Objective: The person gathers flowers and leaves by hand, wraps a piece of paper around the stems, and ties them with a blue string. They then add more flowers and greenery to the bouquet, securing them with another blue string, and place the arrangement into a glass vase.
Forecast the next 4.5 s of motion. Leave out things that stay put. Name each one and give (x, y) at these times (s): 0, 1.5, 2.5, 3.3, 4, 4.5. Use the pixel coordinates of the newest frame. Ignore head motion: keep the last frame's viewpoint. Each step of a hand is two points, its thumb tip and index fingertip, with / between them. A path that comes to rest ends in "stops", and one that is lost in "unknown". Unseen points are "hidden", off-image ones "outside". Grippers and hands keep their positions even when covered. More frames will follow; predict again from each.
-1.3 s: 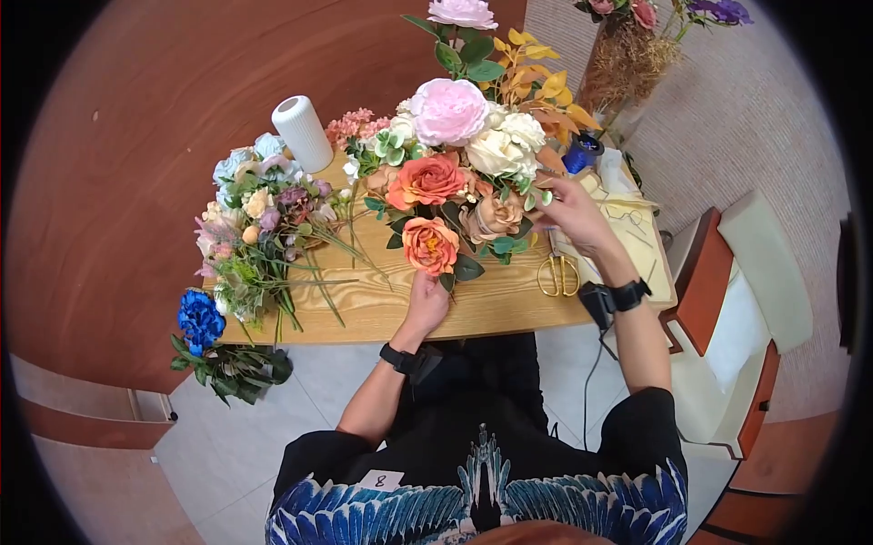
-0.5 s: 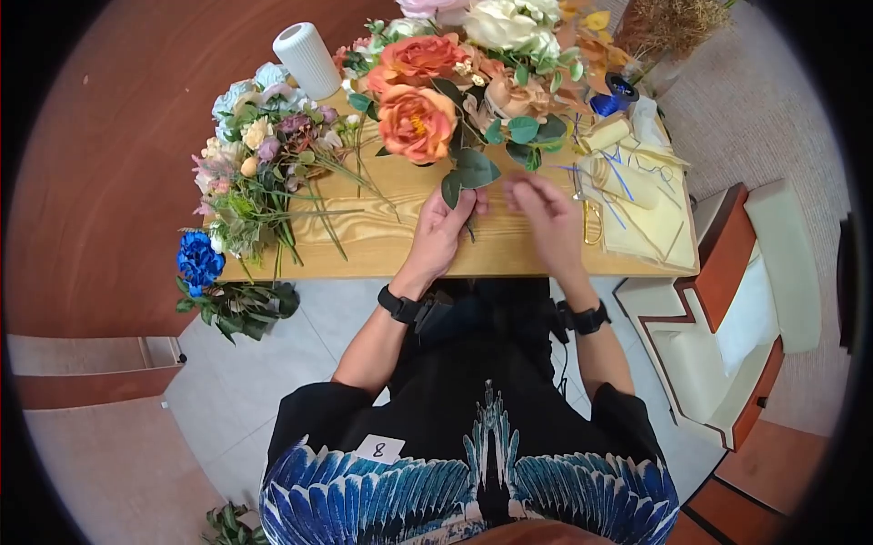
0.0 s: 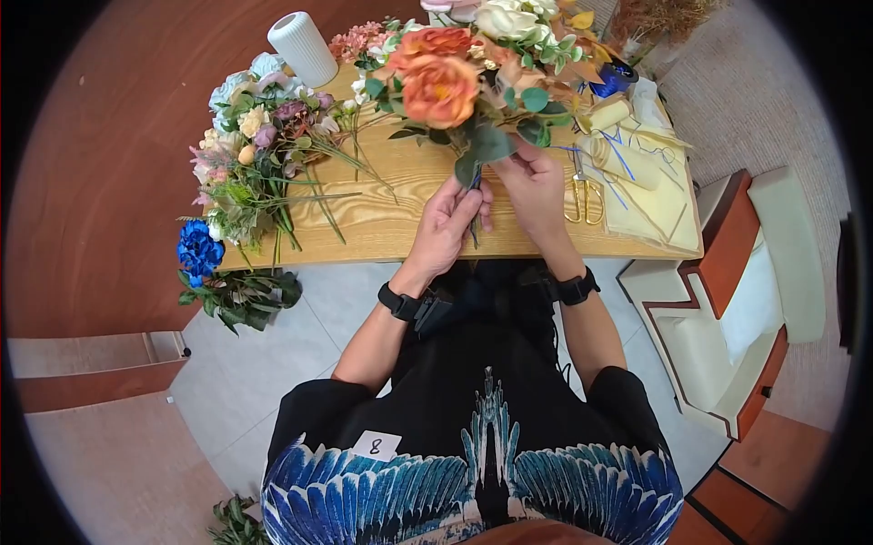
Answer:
bouquet of pink, orange and cream flowers: (464, 68) (462, 86) (476, 114) (466, 104) (462, 96) (426, 121)
left hand: (477, 194)/(487, 178) (480, 221)/(474, 200) (465, 241)/(471, 235) (480, 227)/(480, 210) (504, 206)/(506, 197) (503, 208)/(502, 209)
right hand: (492, 155)/(487, 146) (495, 192)/(498, 178) (494, 219)/(521, 174) (503, 192)/(515, 163) (509, 221)/(513, 205) (509, 223)/(514, 212)

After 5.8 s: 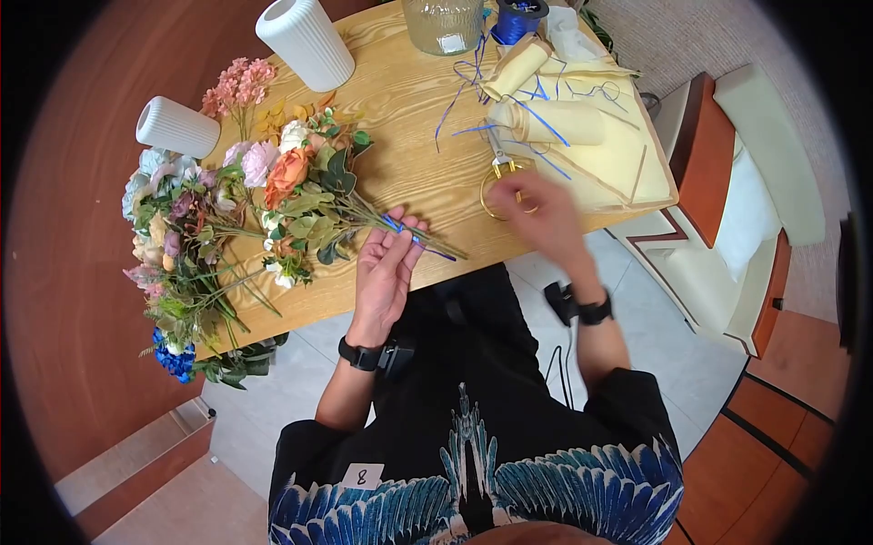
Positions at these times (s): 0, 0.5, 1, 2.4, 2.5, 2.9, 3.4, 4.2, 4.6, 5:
bouquet of pink, orange and cream flowers: (307, 184) (306, 183) (307, 193) (311, 201) stops
pale yellow wrapping paper: (517, 68) (515, 68) (543, 135) (483, 293) (479, 297) (472, 298) (468, 295) (475, 308) (455, 288) (470, 304)
left hand: (405, 233)/(403, 211) (396, 233)/(401, 211) (397, 237)/(402, 213) (435, 305)/(447, 290) (433, 305)/(444, 292) (432, 310)/(439, 290) (405, 310)/(405, 300) (400, 307)/(393, 294) (373, 291)/(362, 274) (401, 315)/(394, 298)
right hand: (498, 196)/(502, 186) (526, 59)/(540, 35) (603, 106)/(586, 83) (557, 209)/(533, 202) (573, 234)/(558, 213) (500, 296)/(527, 242) (537, 270)/(535, 218) (563, 257)/(569, 232) (545, 252)/(558, 213) (553, 265)/(552, 241)

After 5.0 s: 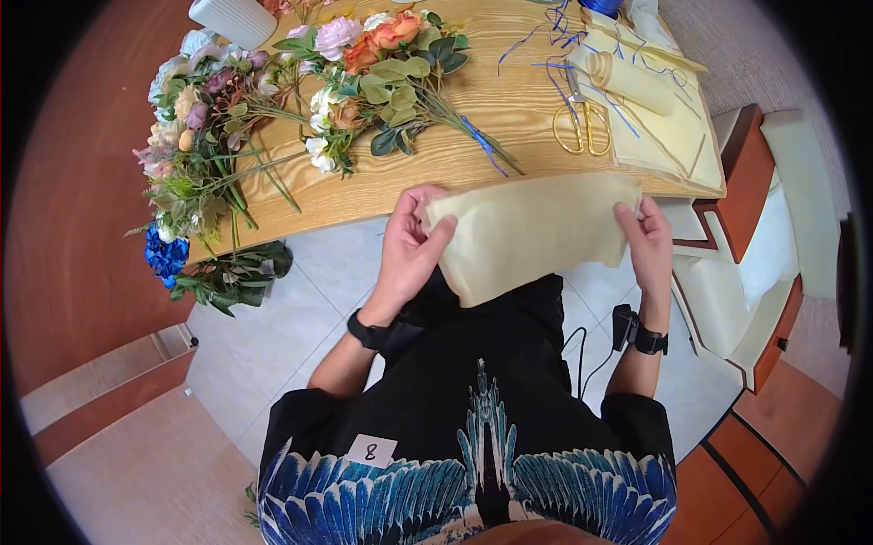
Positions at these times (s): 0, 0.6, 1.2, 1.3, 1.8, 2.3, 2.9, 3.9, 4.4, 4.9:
bouquet of pink, orange and cream flowers: (378, 79) (377, 79) (354, 71) (356, 68) (373, 69) (381, 70) stops
pale yellow wrapping paper: (529, 229) (555, 222) (494, 206) (489, 207) (475, 203) (465, 211) stops
left hand: (453, 222)/(450, 200) (469, 139)/(479, 136) (465, 119)/(476, 116) (462, 120)/(472, 117) (475, 128)/(481, 135) (475, 133)/(486, 136) (478, 138)/(490, 139) (475, 136)/(483, 142) stops
right hand: (621, 207)/(621, 185) (582, 179)/(577, 171) (521, 131)/(504, 131) (510, 128)/(494, 131) (507, 128)/(494, 127) (509, 160)/(498, 136) (515, 163)/(507, 147) (506, 152)/(504, 138) (495, 141)/(483, 107) (475, 123)/(466, 118)

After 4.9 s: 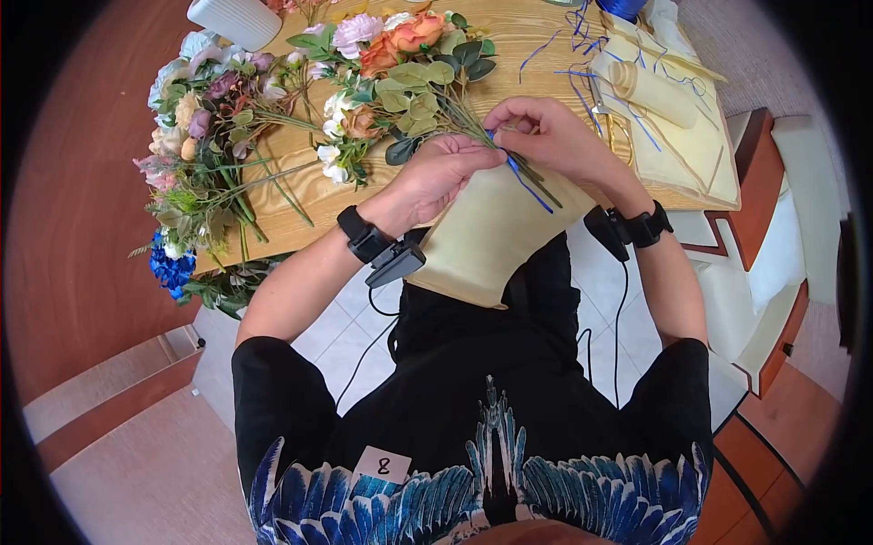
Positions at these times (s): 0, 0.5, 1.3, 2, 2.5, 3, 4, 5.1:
pale yellow wrapping paper: (491, 228) (487, 228) (483, 228) (492, 228) (493, 232) (490, 230) (539, 178) (500, 223)
left hand: (499, 152)/(504, 162) (496, 149)/(501, 160) (496, 150)/(508, 158) (504, 159)/(511, 166) (514, 165)/(516, 172) (515, 166)/(515, 173) (479, 148)/(496, 149) (487, 140)/(503, 146)
right hand: (500, 139)/(490, 131) (523, 158)/(525, 150) (528, 185)/(518, 161) (545, 190)/(542, 170) (545, 187)/(538, 168) (542, 182)/(536, 160) (540, 204)/(534, 174) (534, 195)/(524, 164)

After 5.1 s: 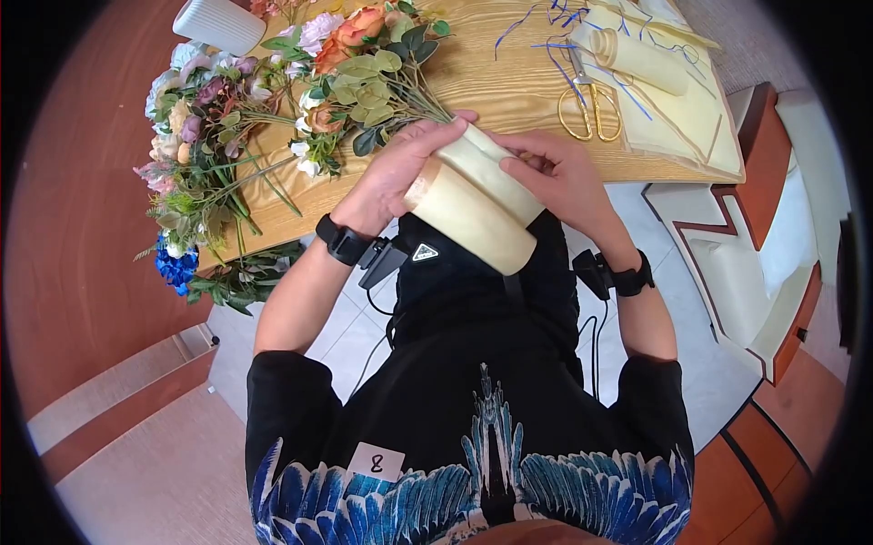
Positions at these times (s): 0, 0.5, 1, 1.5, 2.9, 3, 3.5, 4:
pale yellow wrapping paper: (477, 200) (476, 196) (473, 191) (467, 186) stops
right hand: (510, 169)/(498, 139) (554, 195)/(541, 178) (545, 187)/(538, 171) (538, 178)/(527, 161) (528, 168)/(523, 161) (530, 168)/(525, 160) (515, 162)/(517, 146) (501, 148)/(504, 134)

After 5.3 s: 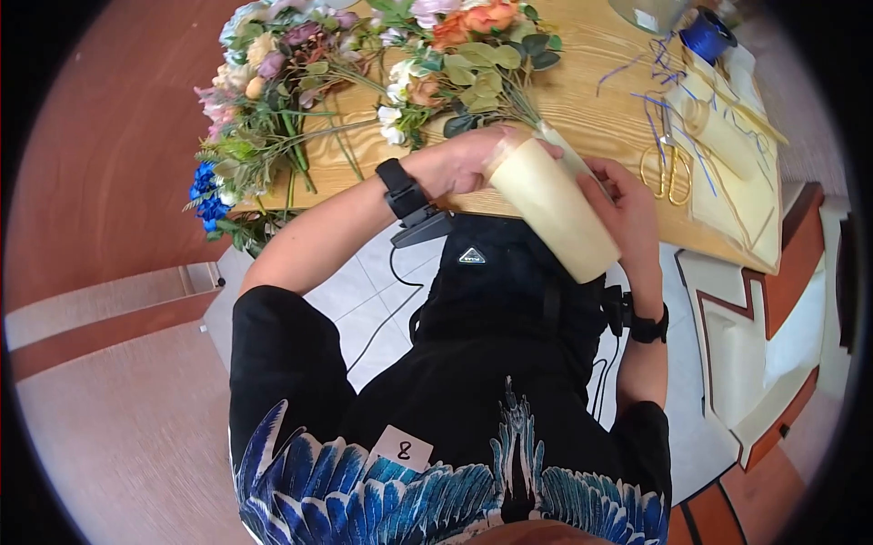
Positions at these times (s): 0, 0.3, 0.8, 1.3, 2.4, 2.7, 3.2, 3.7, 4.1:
pale yellow wrapping paper: (554, 202) (570, 184) (569, 184) (608, 158) (601, 155) (578, 166) (560, 184) (559, 173) (568, 177)
left hand: (550, 151)/(556, 162) (526, 132)/(551, 145) (560, 170)/(568, 156) (568, 151)/(580, 153) (555, 137)/(564, 146) (536, 108)/(567, 129) (537, 124)/(554, 132) (524, 124)/(541, 123) (536, 125)/(555, 125)
right hand: (587, 181)/(588, 168) (584, 186)/(585, 164) (587, 185)/(586, 173) (595, 195)/(596, 175) (608, 209)/(596, 203) (606, 210)/(597, 194) (612, 207)/(604, 185) (615, 208)/(608, 184) (620, 234)/(622, 207)

